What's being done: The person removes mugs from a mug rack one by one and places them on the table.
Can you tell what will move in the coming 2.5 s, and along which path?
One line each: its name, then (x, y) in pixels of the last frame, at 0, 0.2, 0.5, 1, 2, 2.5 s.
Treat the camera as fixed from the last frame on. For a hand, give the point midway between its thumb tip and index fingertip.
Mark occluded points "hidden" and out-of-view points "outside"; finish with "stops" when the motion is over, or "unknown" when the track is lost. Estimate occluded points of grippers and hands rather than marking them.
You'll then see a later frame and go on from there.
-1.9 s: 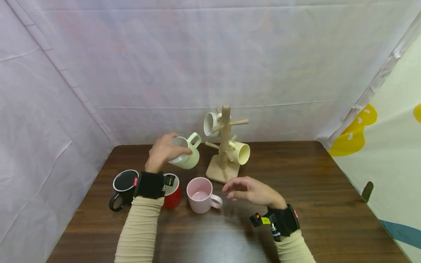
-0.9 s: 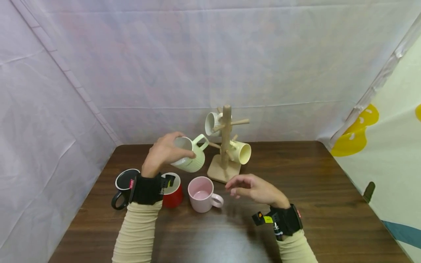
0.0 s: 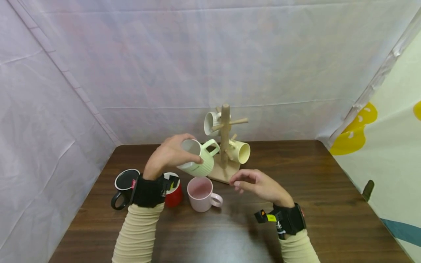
light green mug: (197, 159) (200, 159) (203, 160) (209, 162) (220, 165) (226, 168)
left hand: (198, 150) (201, 152) (205, 154) (210, 156) (223, 159) (230, 163)
right hand: (231, 184) (233, 183) (236, 180) (239, 176) (246, 169) (250, 167)

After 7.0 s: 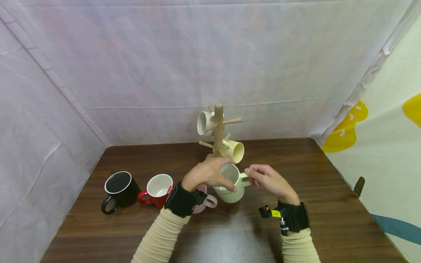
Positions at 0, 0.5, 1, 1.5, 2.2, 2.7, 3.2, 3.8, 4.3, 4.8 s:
left hand: (234, 177) (233, 175) (225, 173) (219, 172) (210, 173) (208, 174) (207, 176) (205, 176) stops

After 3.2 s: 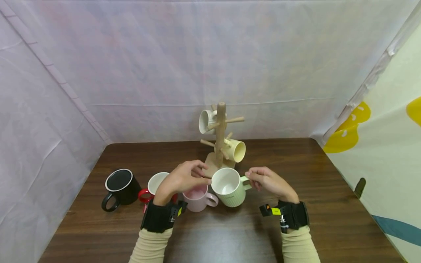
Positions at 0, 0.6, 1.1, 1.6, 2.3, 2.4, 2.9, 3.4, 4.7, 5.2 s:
left hand: (209, 175) (206, 175) (204, 176) (204, 176) (204, 177) (204, 177) (204, 177) (204, 176) (197, 160) (194, 145)

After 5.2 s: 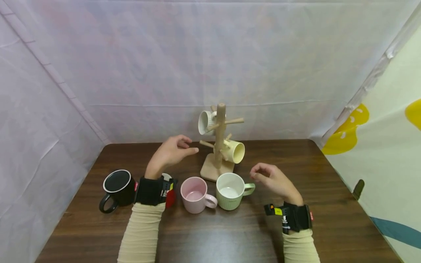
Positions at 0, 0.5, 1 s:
left hand: (193, 146) (195, 140) (197, 133)

